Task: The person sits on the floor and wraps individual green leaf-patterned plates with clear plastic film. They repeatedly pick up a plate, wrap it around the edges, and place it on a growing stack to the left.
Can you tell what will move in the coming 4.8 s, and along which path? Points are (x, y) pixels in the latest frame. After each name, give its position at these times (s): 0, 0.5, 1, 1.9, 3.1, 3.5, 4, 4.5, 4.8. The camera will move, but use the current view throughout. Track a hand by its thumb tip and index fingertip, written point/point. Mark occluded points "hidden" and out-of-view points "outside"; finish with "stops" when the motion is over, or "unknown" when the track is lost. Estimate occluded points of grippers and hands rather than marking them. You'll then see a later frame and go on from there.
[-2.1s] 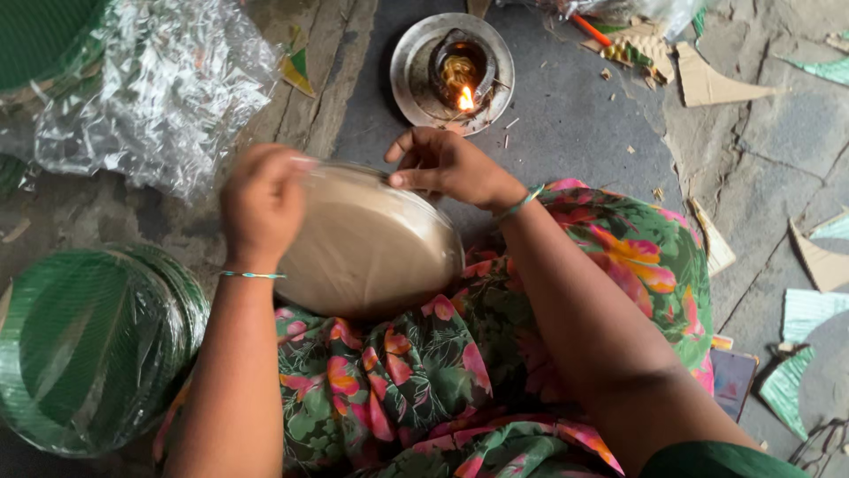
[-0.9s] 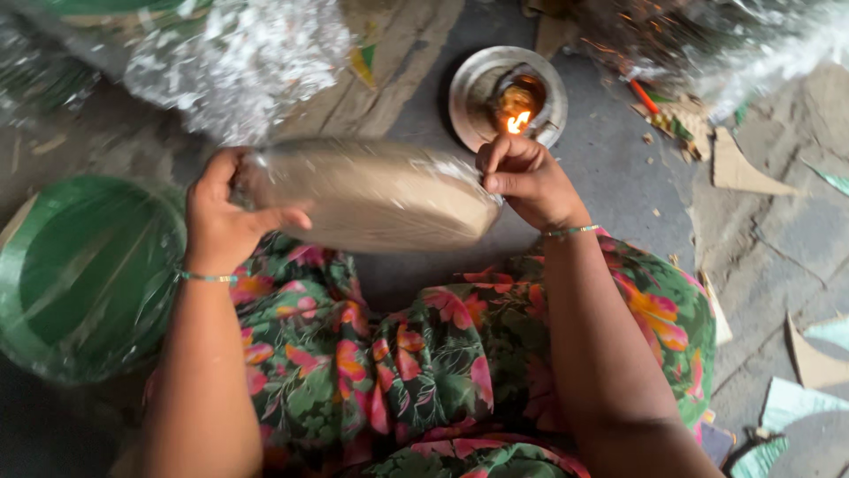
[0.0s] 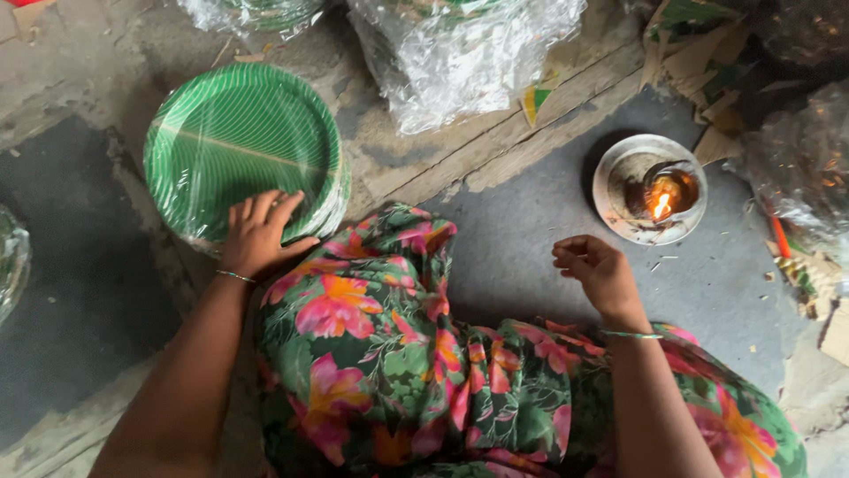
green leaf-patterned plates in clear film: (444, 5) (531, 0) hidden (546, 245) (515, 194) (531, 200) (749, 414) (557, 254) (554, 259)
right hand: (561, 254)/(560, 249) (575, 254)/(572, 249) (625, 226)/(650, 182) (596, 299)/(612, 266) (532, 240)/(566, 235) (596, 244)/(584, 241) outside (647, 213)/(651, 221) (630, 226)/(630, 228)

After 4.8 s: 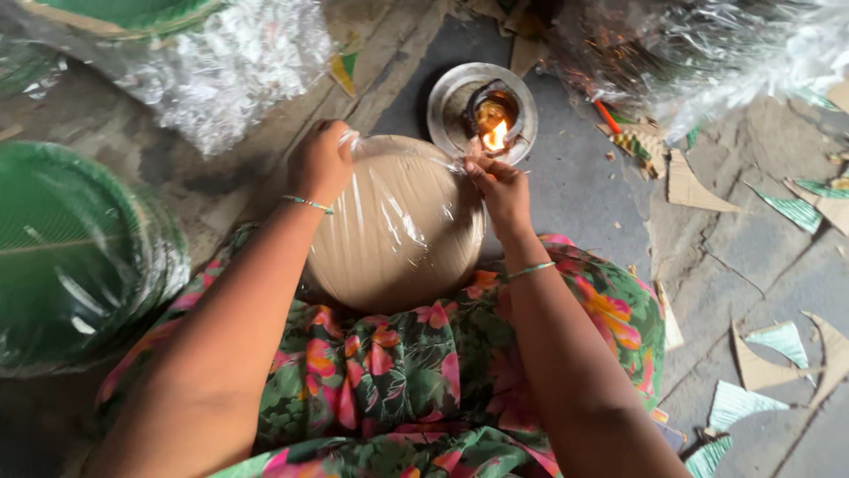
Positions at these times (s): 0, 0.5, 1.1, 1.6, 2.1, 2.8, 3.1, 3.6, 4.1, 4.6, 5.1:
green leaf-patterned plates in clear film: (394, 223) (398, 220) (374, 255) (412, 221) (375, 211) (336, 177) (336, 180) (347, 275) (351, 165) (408, 224) (383, 219)
left hand: (352, 135)/(348, 129) (362, 126)/(356, 121) (298, 137)/(307, 148) (351, 233)/(333, 220) (310, 195)/(287, 192) (319, 245)/(301, 181) (280, 242)/(259, 224) (179, 272)/(184, 265) (215, 137)/(218, 137) (325, 170)/(323, 174) (292, 157)/(289, 158)
right hand: (467, 160)/(470, 162) (477, 161)/(487, 156) (331, 182)/(326, 162) (499, 141)/(495, 150) (467, 160)/(469, 164) (414, 199)/(432, 179) (404, 256)/(409, 252) (496, 267)/(486, 254) (478, 155)/(473, 162) (481, 156)/(484, 153) (466, 165)/(477, 159)

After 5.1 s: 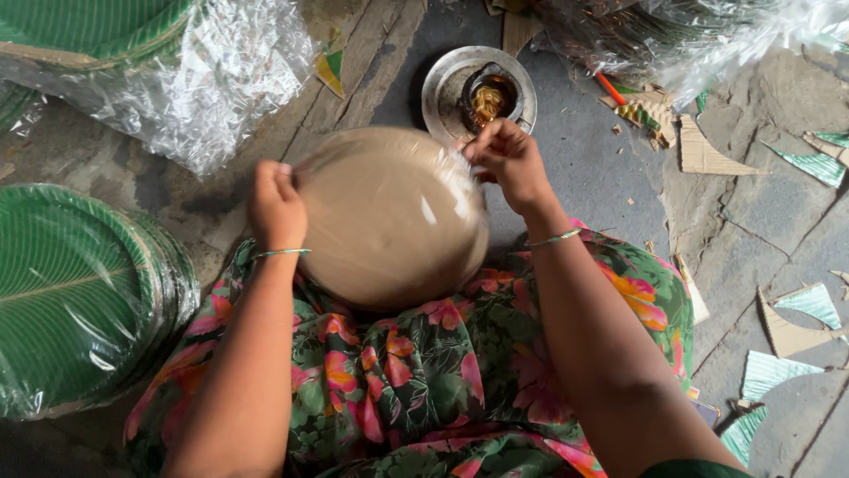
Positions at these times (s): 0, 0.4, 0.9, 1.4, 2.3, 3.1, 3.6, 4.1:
green leaf-patterned plates in clear film: (389, 219) (384, 259) (419, 221) (350, 200) (15, 323) stops
green leaf-patterned plates in clear film: (82, 23) (82, 23) (82, 23) (82, 23) (82, 23) (165, 177) (229, 296) (322, 180)
left hand: (288, 165)/(285, 167) (357, 182)/(355, 178) (329, 190)/(331, 202) (289, 205)/(252, 158) (103, 259)/outside unknown
right hand: (469, 155)/(480, 148) (409, 196)/(401, 188) (481, 132)/(478, 137) (452, 167)/(441, 159) (276, 242)/(249, 231) (389, 209)/(380, 196) (413, 185)/(396, 160) (456, 236)/(469, 230)

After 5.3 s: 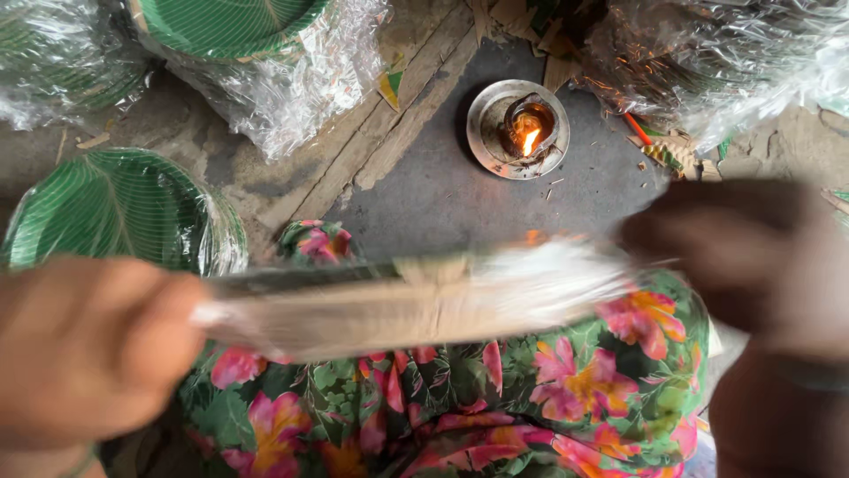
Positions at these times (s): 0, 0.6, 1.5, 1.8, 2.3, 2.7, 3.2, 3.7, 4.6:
green leaf-patterned plates in clear film: (418, 299) (408, 212) (444, 225) (421, 221) (430, 261) (459, 223) (441, 219) (394, 188) (398, 215)
left hand: (206, 280)/(205, 271) (323, 123)/(319, 129) (400, 142)/(391, 142) (347, 145)/(347, 143) (309, 157)/(332, 174) (367, 216)/(357, 219) (375, 212)/(359, 202) (360, 222)/(328, 172) (272, 242)/(270, 234)
right hand: (612, 228)/(589, 197) (502, 160)/(499, 170) (516, 165)/(530, 166) (474, 201)/(473, 188) (364, 201)/(363, 188) (526, 141)/(518, 151) (518, 158)/(516, 171) (487, 187)/(489, 173) (507, 248)/(500, 225)

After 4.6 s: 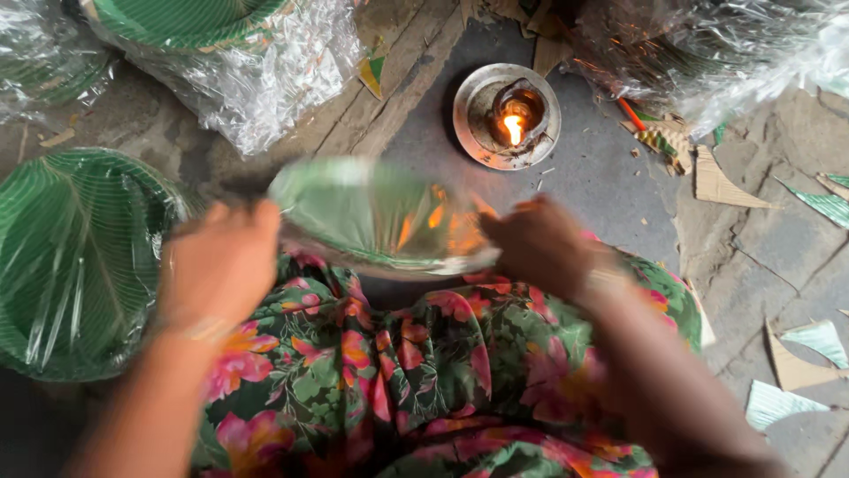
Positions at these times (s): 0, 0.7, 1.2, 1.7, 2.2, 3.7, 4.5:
green leaf-patterned plates in clear film: (382, 218) (398, 205) (452, 203) (438, 191) (438, 217) outside outside
green leaf-patterned plates in clear film: (188, 16) (188, 16) (188, 16) (188, 16) (188, 16) (188, 16) outside
left hand: (252, 245)/(250, 236) (292, 148)/(291, 147) (368, 153)/(363, 161) (316, 128)/(316, 127) (390, 130)/(381, 131) (4, 351)/(9, 370) (260, 67)/outside
right hand: (498, 245)/(491, 221) (486, 157)/(491, 160) (516, 152)/(534, 153) (468, 210)/(465, 187) (451, 168)/(456, 169) (195, 270)/(147, 275) (386, 255)/(374, 243)

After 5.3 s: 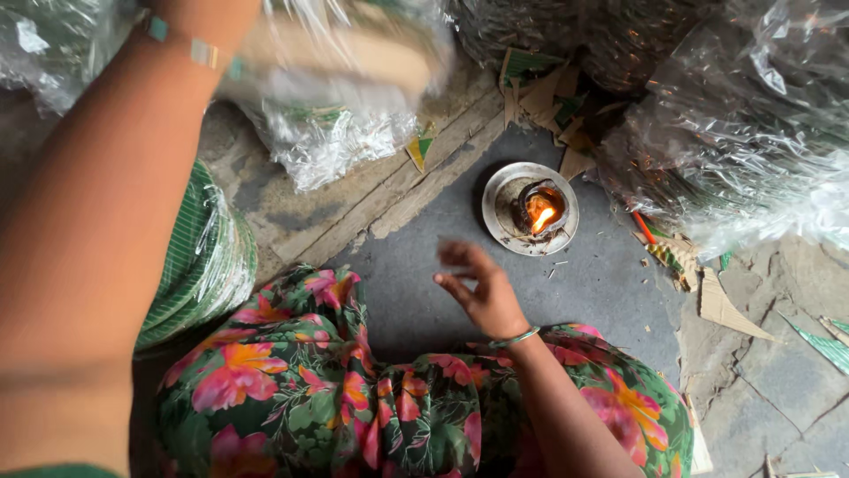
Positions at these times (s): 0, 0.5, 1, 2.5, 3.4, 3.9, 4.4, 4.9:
green leaf-patterned plates in clear film: (347, 181) (382, 286) (404, 230) (517, 140) (470, 276) (437, 272) (446, 319) (476, 299)
right hand: (438, 283)/(447, 248) (523, 242)/(519, 248) (497, 305)/(497, 303) (486, 211)/(475, 218) (539, 238)/(544, 235) (482, 268)/(484, 242) (386, 250)/(392, 231) (534, 226)/(529, 233)

